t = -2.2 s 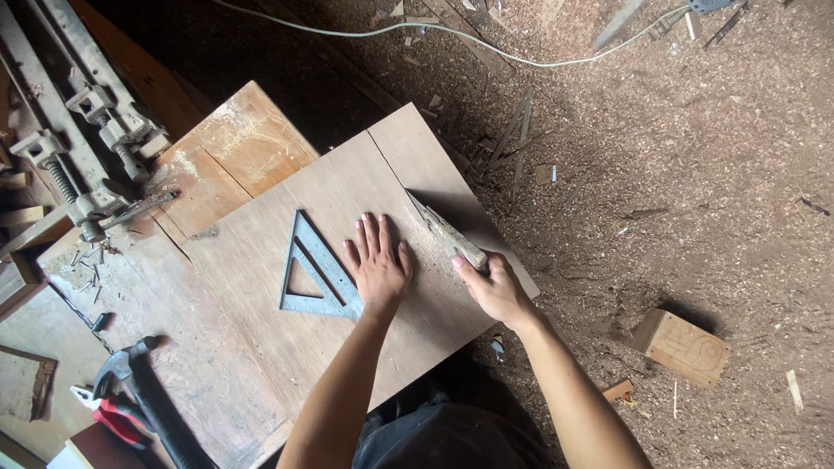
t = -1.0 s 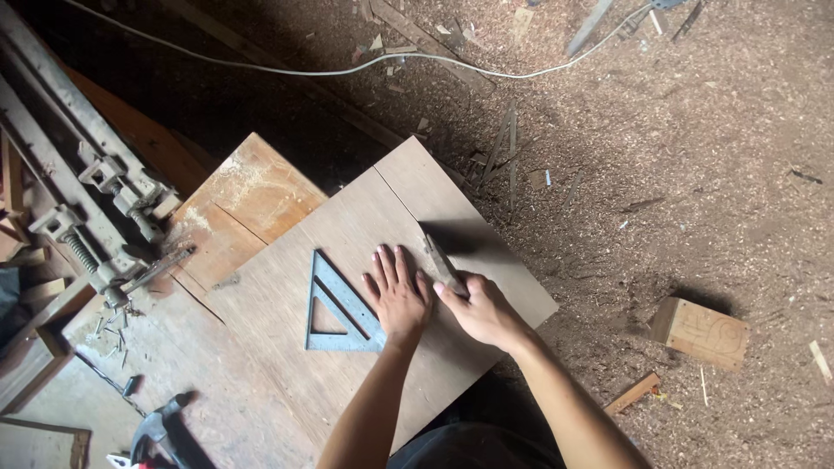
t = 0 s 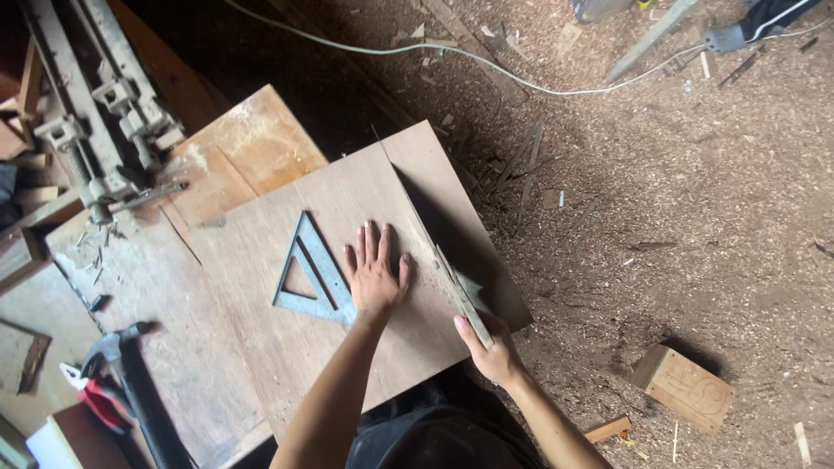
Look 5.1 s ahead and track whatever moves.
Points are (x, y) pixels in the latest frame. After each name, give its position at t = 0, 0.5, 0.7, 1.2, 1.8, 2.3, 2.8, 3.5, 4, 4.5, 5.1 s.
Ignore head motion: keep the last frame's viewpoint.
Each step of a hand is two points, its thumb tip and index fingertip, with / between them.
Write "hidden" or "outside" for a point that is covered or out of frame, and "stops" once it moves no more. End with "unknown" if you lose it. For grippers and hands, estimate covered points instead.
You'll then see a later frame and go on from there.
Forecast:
hand saw with wooden handle: (451, 280) (478, 324) (469, 296) (477, 327) (451, 295) (438, 261) (480, 336) (478, 321) (426, 248) (473, 337) (446, 270)
left hand: (404, 257)/(381, 224) (401, 261)/(379, 226) (403, 260)/(381, 226) (403, 258)/(380, 225) (402, 256)/(379, 224) (402, 257)/(380, 223) (401, 252)/(379, 220) (399, 250)/(379, 219) (400, 252)/(382, 222) (409, 266)/(397, 234) (406, 268)/(394, 233)
right hand: (458, 319)/(463, 337) (503, 395)/(499, 401) (484, 339)/(480, 355) (496, 383)/(496, 406) (462, 340)/(465, 359) (443, 296)/(448, 315) (504, 397)/(510, 420) (505, 390)/(506, 422) (424, 273)/(444, 303) (492, 409)/(492, 415) (451, 298)/(459, 267)

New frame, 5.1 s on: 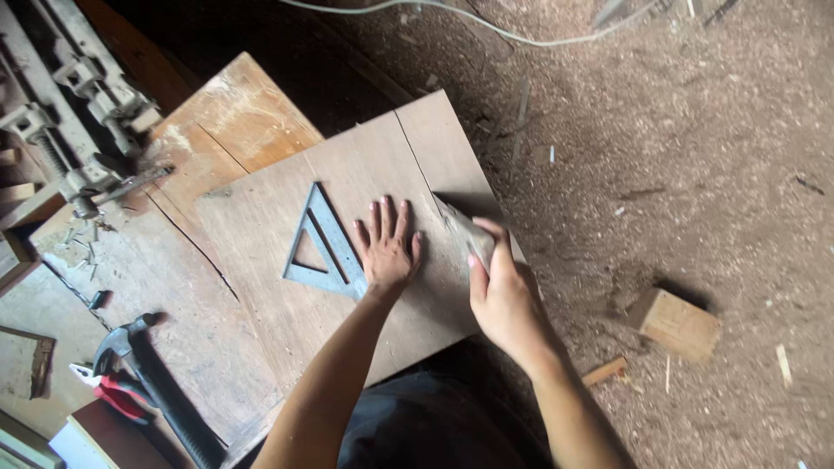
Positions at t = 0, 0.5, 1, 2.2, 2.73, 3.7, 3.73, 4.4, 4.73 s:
hand saw with wooden handle: (464, 229) (495, 277) (494, 298) (455, 236) (463, 239) (468, 238) (474, 248) (460, 235) (502, 326)
right hand: (471, 256)/(476, 225) (513, 324)/(523, 291) (510, 344)/(518, 302) (464, 274)/(469, 238) (481, 280)/(483, 252) (484, 275)/(483, 244) (491, 287)/(491, 258) (470, 267)/(473, 237) (524, 380)/(532, 341)

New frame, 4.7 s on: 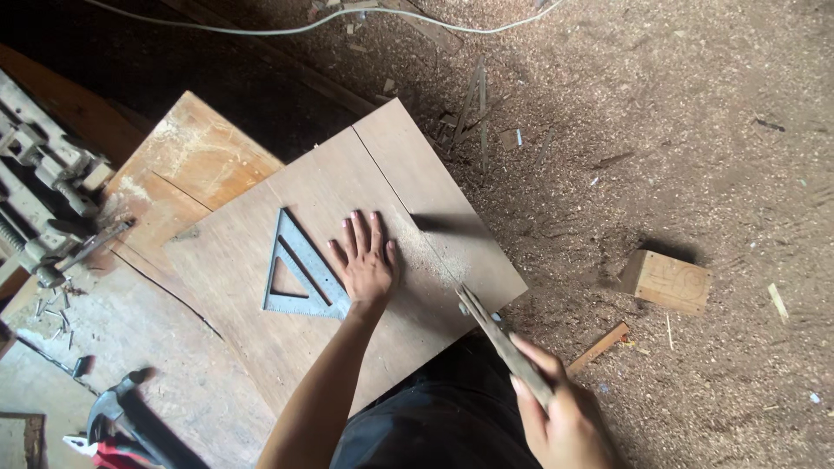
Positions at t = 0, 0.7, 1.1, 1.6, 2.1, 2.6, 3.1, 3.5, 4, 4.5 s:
hand saw with wooden handle: (483, 318) (485, 327) (436, 252) (480, 311) (453, 262) (424, 242) (489, 300) (432, 252) (442, 272) (484, 320)
right hand: (513, 368)/(514, 328) (525, 395)/(527, 351) (450, 285)/(451, 257) (514, 372)/(512, 328) (472, 296)/(468, 264) (440, 274)/(439, 249) (528, 366)/(529, 331) (449, 285)/(451, 256) (455, 302)/(454, 275) (526, 387)/(526, 348)

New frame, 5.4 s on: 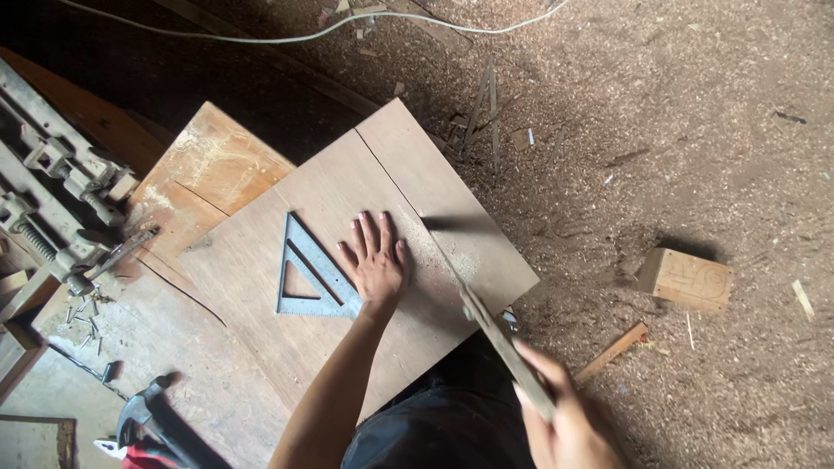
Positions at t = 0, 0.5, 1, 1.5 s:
hand saw with wooden handle: (483, 318) (450, 238) (462, 235) (469, 208)
left hand: (397, 239)/(379, 209) (413, 244)/(378, 211) (425, 274)/(387, 239) (436, 270)/(398, 241)
right hand: (515, 379)/(512, 336) (471, 272)/(473, 254) (492, 260)/(491, 232) (495, 223)/(485, 188)

